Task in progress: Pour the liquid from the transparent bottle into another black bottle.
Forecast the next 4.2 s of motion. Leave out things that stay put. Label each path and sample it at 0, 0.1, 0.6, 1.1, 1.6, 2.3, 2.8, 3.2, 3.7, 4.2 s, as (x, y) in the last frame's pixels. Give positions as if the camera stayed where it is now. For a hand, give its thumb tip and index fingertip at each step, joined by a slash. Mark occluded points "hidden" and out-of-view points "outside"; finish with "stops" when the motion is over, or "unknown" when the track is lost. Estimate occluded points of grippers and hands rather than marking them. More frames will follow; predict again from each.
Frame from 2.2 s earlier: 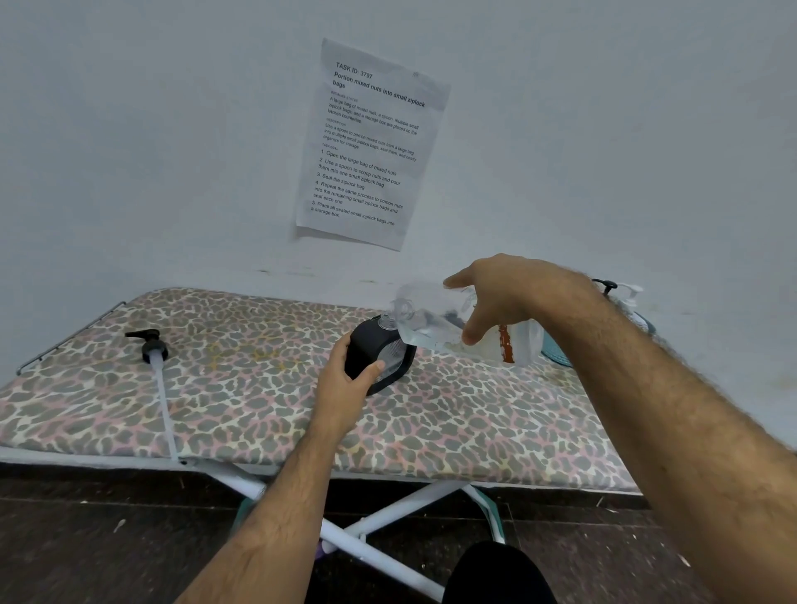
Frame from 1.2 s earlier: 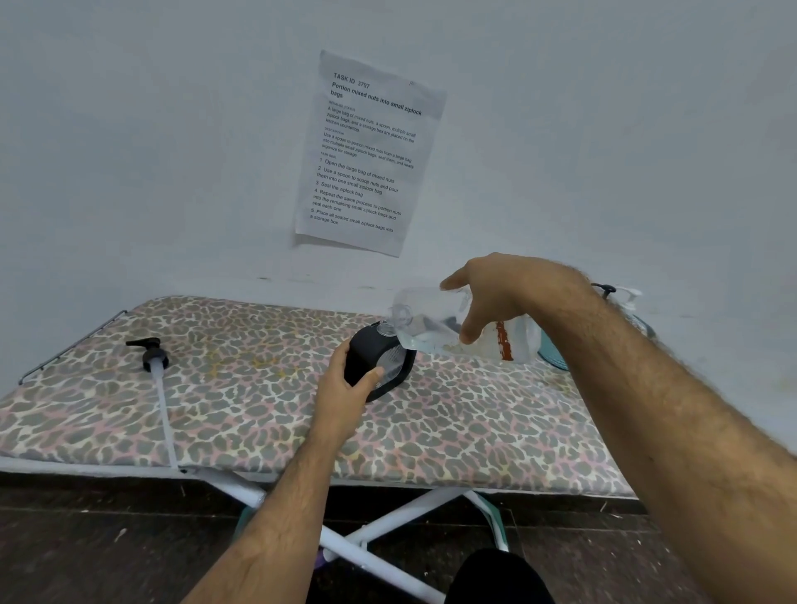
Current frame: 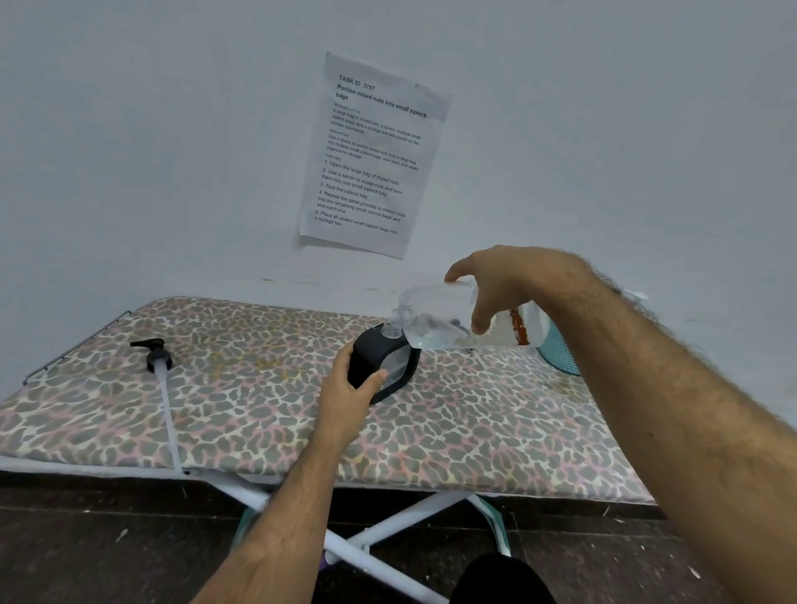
large transparent plastic bottle: (470, 315) (470, 315) (469, 311) (469, 307) (466, 303) (463, 295) (460, 291) (458, 289) (456, 286) (450, 282)
right hand: (475, 329)/(447, 277) (476, 328)/(446, 275) (479, 326)/(445, 273) (482, 323)/(443, 271) (486, 313)/(444, 264) (482, 275)/(447, 263) (480, 273)/(438, 258) (477, 274)/(438, 259) (471, 269)/(434, 255) (463, 263)/(426, 255)

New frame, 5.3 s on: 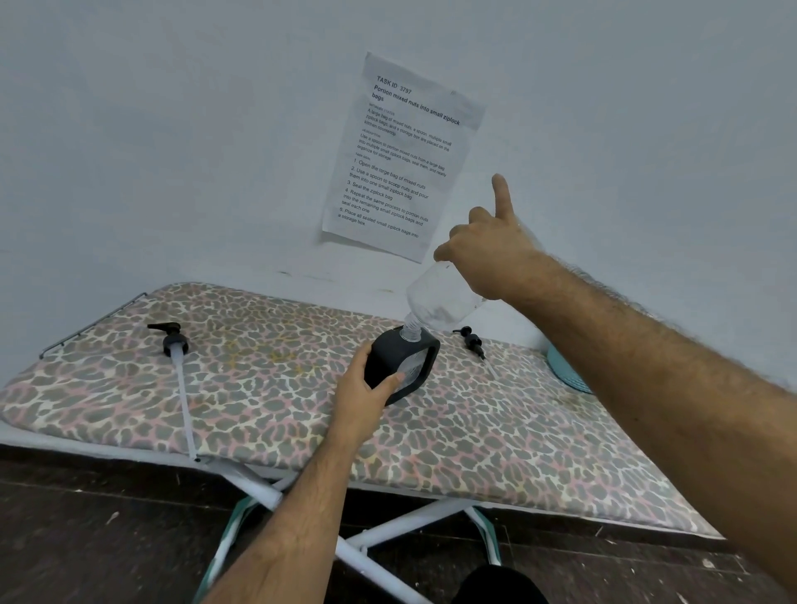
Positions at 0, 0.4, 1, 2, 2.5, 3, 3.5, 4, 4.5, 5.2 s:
large transparent plastic bottle: (466, 278) (463, 273) (456, 267) (445, 263) (441, 261) (438, 260) (447, 263) (481, 302) (489, 341) (515, 382)
right hand: (474, 255)/(436, 253) (466, 251)/(441, 252) (453, 243)/(428, 250) (438, 247)/(418, 256) (431, 248)/(414, 255) (429, 248)/(411, 254) (442, 248)/(416, 251) (507, 287)/(464, 266) (505, 360)/(493, 311) (497, 397)/(537, 374)

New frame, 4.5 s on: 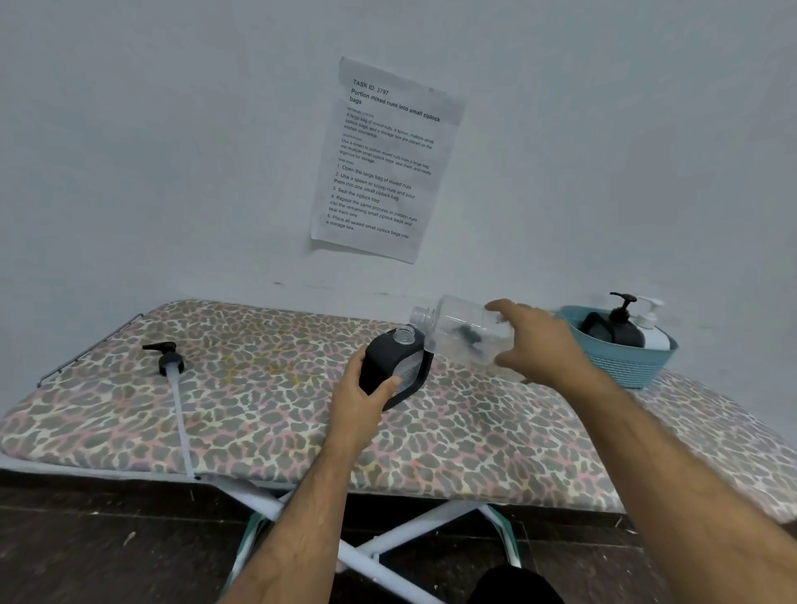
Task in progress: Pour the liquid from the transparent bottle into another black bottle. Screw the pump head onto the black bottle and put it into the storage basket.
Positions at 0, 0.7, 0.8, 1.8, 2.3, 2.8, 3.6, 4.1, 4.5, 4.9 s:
large transparent plastic bottle: (483, 338) (515, 378) (509, 382) (553, 381) (561, 383) stops
black pump head with short tube: (470, 336) (470, 336) (470, 336) (470, 336) (470, 336) (470, 336) (470, 336) (464, 329) (459, 331) (442, 280)
right hand: (501, 356)/(486, 308) (496, 394)/(535, 368) (491, 400)/(531, 373) (529, 398)/(581, 375) (532, 406)/(586, 380) (530, 430)/(586, 422) (443, 358)/(456, 338) (463, 332)/(473, 325) (464, 337)/(465, 341) (433, 285)/(435, 279)

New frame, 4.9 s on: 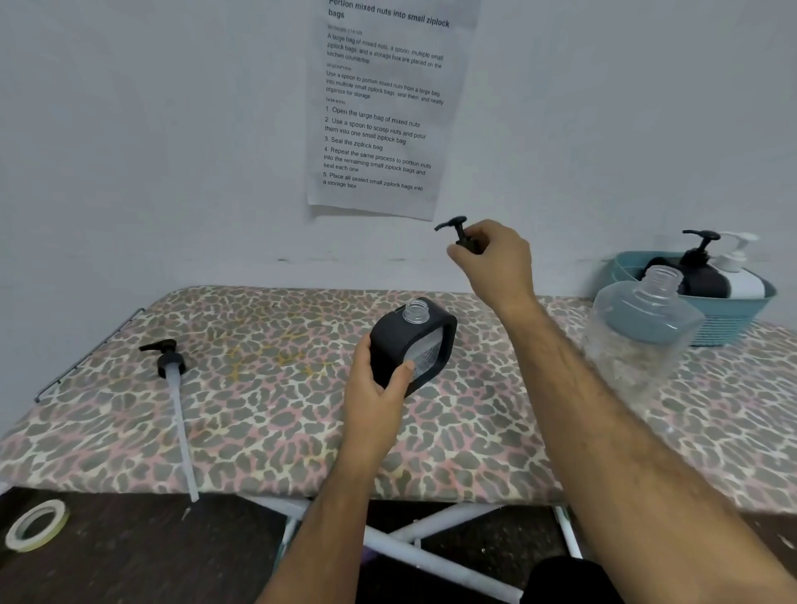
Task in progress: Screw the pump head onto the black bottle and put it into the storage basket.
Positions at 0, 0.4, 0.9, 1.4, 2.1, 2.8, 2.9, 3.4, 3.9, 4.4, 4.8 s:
black pump head with short tube: (467, 239) (493, 202) (433, 258) (420, 293) stops
left hand: (408, 360)/(389, 325) (394, 349)/(367, 322) (396, 350)/(366, 323) (395, 352)/(373, 321) stops
right hand: (456, 246)/(459, 239) (488, 203)/(489, 190) (429, 263)/(428, 247) (417, 296)/(414, 278) (412, 309)/(417, 300) (407, 310)/(419, 304) (409, 307)/(414, 301) (422, 300)/(416, 297) (415, 304)/(422, 288) (411, 306)/(423, 295) (415, 310)/(422, 302)

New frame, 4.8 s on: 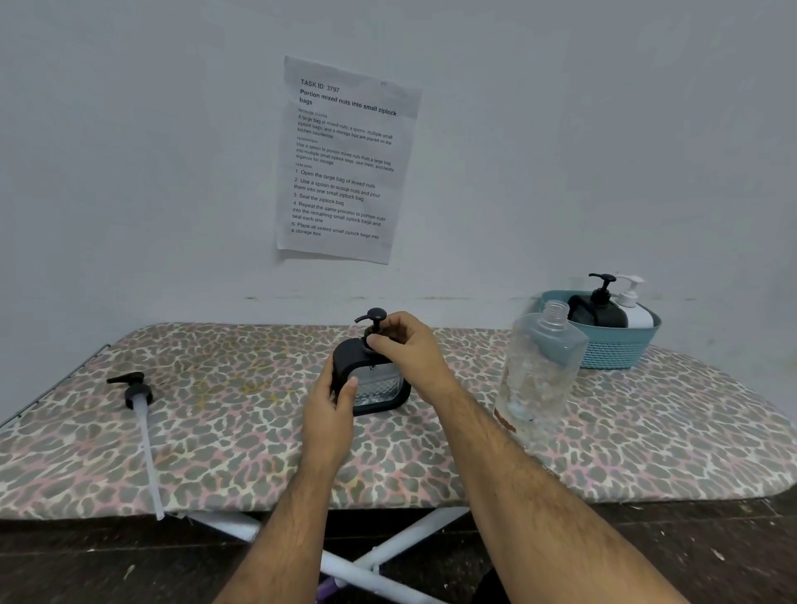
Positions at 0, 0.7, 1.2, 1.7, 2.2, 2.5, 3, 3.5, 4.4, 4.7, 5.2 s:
right hand: (369, 338)/(374, 332) (380, 337)/(369, 325) (374, 336)/(374, 329) (367, 339)/(373, 330) (369, 340)/(377, 331) (368, 337)/(369, 332) (362, 337)/(367, 331) (364, 344)/(362, 340) (360, 341)/(365, 331) (360, 333)/(377, 323) (388, 369)/(392, 342)

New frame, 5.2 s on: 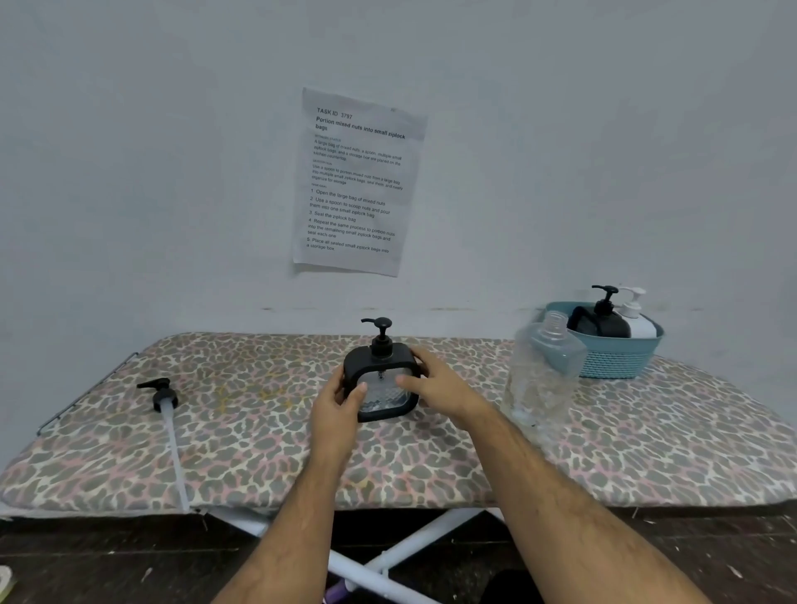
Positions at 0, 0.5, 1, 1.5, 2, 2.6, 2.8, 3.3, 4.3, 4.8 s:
black square bottle with clear window: (381, 382) (419, 278) (519, 224) (562, 264) (581, 294) (577, 309) (576, 310) (573, 315) (577, 317) (585, 317)
black pump head with short tube: (381, 336) (423, 215) (537, 157) (577, 216) (593, 254) (587, 273) (585, 276) (580, 286) (588, 291) (591, 295)
left hand: (364, 384)/(348, 360) (391, 271)/(395, 263) (487, 215)/(498, 208) (534, 254)/(546, 248) (554, 281)/(562, 277) (563, 288)/(557, 290) (566, 294)/(556, 295) (568, 311)/(556, 298) (554, 314)/(544, 301) (515, 346)/(522, 347)
right hand: (396, 376)/(400, 350) (440, 270)/(451, 250) (539, 224)/(550, 212) (569, 271)/(588, 259) (574, 301)/(600, 292) (565, 318)/(591, 298) (569, 320)/(590, 303) (574, 318)/(583, 318) (586, 326)/(592, 314) (555, 358)/(554, 375)

